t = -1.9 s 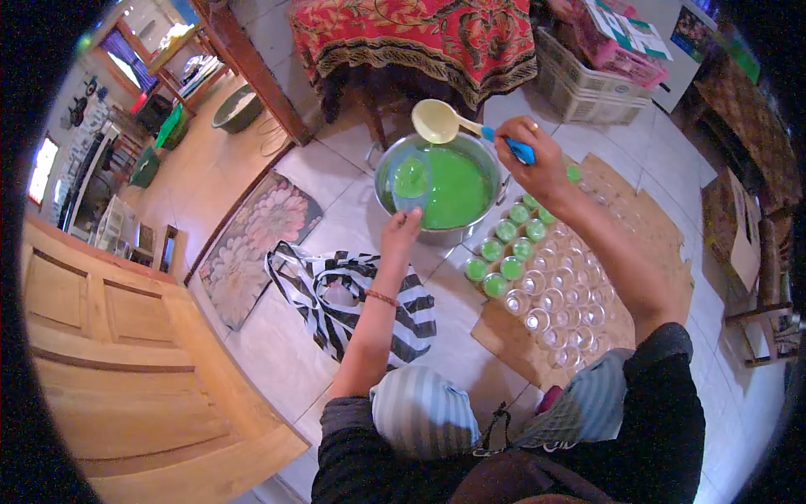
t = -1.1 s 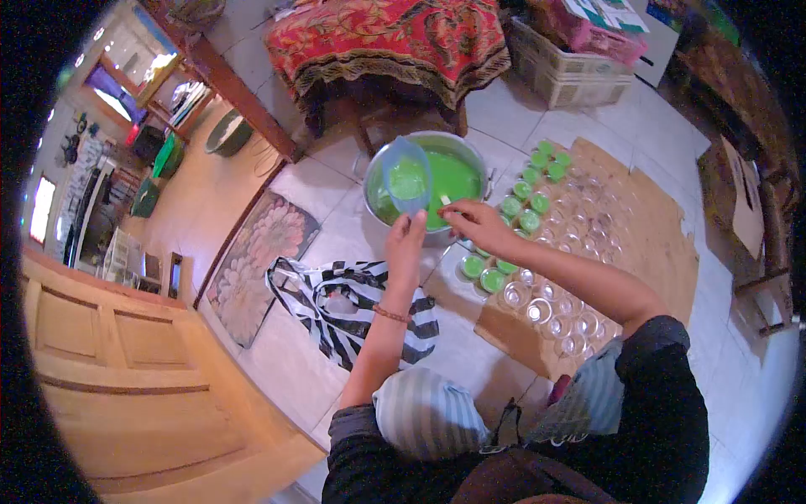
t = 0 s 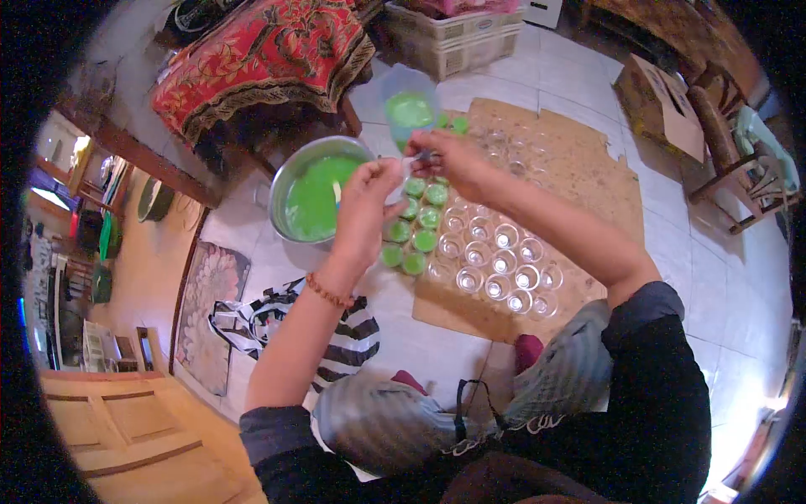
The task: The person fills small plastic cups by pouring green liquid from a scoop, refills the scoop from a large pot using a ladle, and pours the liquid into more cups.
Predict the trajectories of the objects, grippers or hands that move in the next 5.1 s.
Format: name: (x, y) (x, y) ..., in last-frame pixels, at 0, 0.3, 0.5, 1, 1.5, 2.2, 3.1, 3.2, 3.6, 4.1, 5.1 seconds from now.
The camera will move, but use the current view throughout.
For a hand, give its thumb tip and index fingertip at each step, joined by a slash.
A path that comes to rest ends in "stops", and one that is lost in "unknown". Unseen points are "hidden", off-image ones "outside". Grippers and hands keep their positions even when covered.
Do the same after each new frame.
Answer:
translucent blue plastic scoop: (411, 111) (465, 105) (487, 112) (497, 138) (490, 145) (492, 148) (494, 144) stops
left hand: (398, 171)/(405, 171) (505, 415)/(514, 381) (516, 409)/(517, 385) (495, 400)/(485, 371) (492, 396)/(479, 366) stops
right hand: (418, 134)/(413, 144) (489, 113)/(485, 124) (512, 119)/(513, 128) (525, 132)/(527, 141) (516, 136)/(517, 145) (514, 136)/(514, 146) (514, 132)/(514, 140) stops

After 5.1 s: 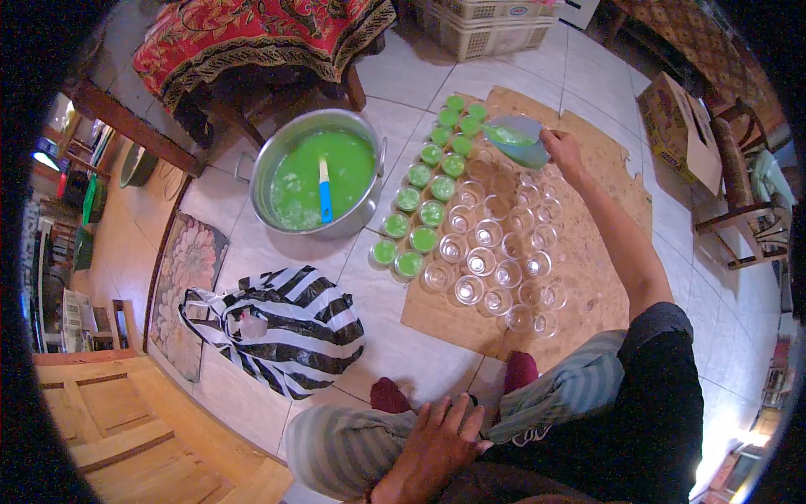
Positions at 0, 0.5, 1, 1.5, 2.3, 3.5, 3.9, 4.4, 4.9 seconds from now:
translucent blue plastic scoop: (518, 140) (515, 136) (495, 130) (488, 130) (489, 130) (515, 125) (534, 139) (541, 154) (542, 155)
right hand: (541, 129)/(541, 138) (547, 129)/(544, 140) (525, 122)/(524, 134) (509, 120)/(512, 125) (509, 118)/(515, 127) (545, 119)/(544, 132) (568, 132)/(570, 148) (574, 145)/(574, 155) (573, 147)/(572, 154)

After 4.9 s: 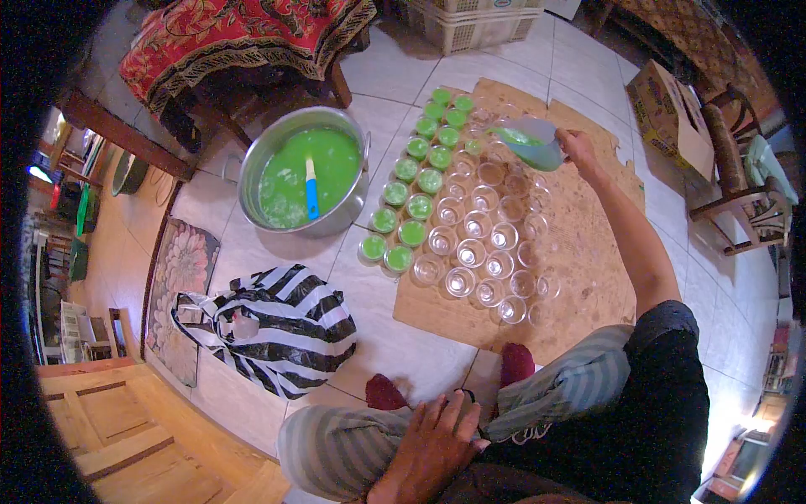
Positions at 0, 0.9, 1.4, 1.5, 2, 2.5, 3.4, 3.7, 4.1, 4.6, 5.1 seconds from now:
translucent blue plastic scoop: (529, 144) (533, 140) (533, 138) (533, 138) (534, 137) (532, 138) (546, 147) (552, 153) stops
right hand: (560, 134)/(560, 141) (559, 128)/(559, 137) (559, 126)/(559, 134) (559, 126)/(560, 135) (557, 126)/(558, 134) (556, 125)/(557, 132) (574, 137)/(578, 148) (576, 140)/(576, 151) (580, 142)/(580, 149) stops

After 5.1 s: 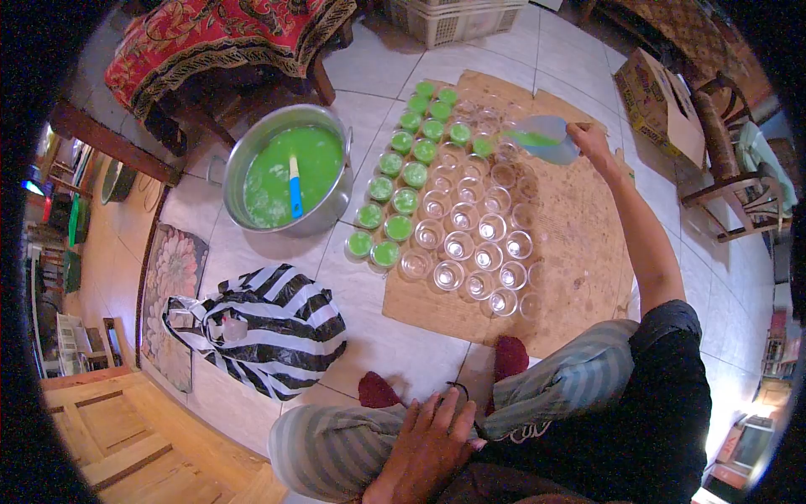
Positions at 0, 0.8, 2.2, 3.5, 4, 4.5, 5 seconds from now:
translucent blue plastic scoop: (544, 139) (543, 137) (535, 122) (539, 116) stops
right hand: (568, 125)/(571, 133) (567, 124)/(570, 131) (556, 110)/(565, 120) (557, 104)/(565, 108) stops

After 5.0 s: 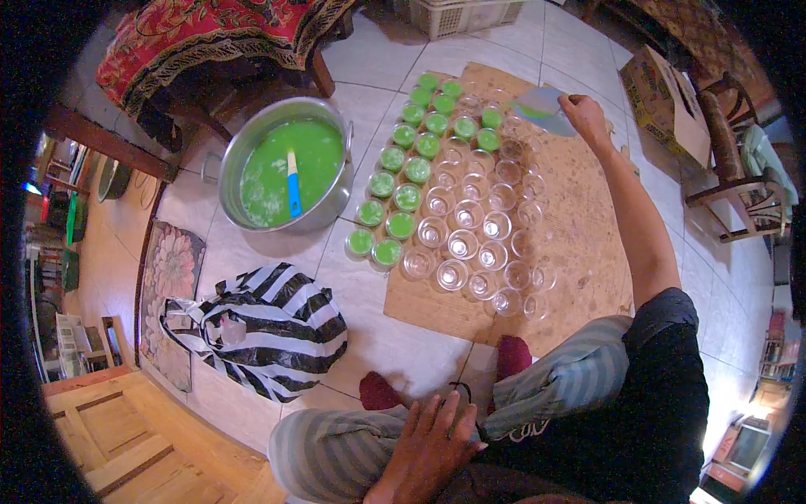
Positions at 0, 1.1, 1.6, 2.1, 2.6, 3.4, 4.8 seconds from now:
translucent blue plastic scoop: (544, 110) (513, 103) (514, 99) (513, 94) (497, 88) (498, 89) (142, 189)
left hand: (471, 445)/(467, 405) (455, 445)/(456, 407) (454, 441)/(453, 403) (449, 433)/(451, 395) (448, 440)/(455, 403) (455, 444)/(450, 403) (182, 226)/(184, 211)
right hand: (561, 98)/(570, 104) (524, 88)/(533, 95) (521, 85)/(533, 91) (522, 80)/(533, 84) (504, 83)/(517, 84) (518, 84)/(528, 90) (315, 185)/(293, 190)

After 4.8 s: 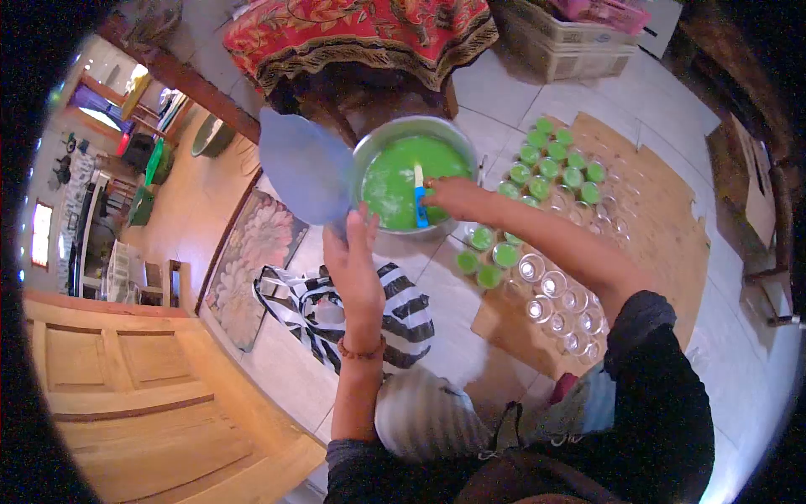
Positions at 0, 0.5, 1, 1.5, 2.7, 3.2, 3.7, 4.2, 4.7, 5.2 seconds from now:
translucent blue plastic scoop: (307, 168) (320, 168) (308, 180) (313, 189) (363, 166) (357, 179) (353, 182) (384, 180) (372, 177) (356, 180)
cream ladle with blue handle: (419, 184) (426, 164) (403, 175) (430, 193) (464, 169) (468, 165) (464, 141) (426, 117) (405, 142) (440, 202)
left hand: (350, 215)/(344, 200) (361, 210)/(358, 198) (349, 231)/(346, 216) (354, 243)/(356, 235) (390, 215)/(370, 211) (393, 215)/(375, 212) (385, 217)/(371, 215) (406, 205)/(392, 202) (390, 209)/(385, 223) (378, 214)/(380, 224)
right hand: (446, 204)/(425, 203) (435, 194)/(416, 188) (430, 207)/(417, 198) (454, 170)/(453, 170) (487, 133)/(488, 140) (494, 129)/(496, 129) (500, 96)/(500, 99) (445, 81)/(449, 79) (446, 188)/(432, 172) (457, 203)/(457, 194)

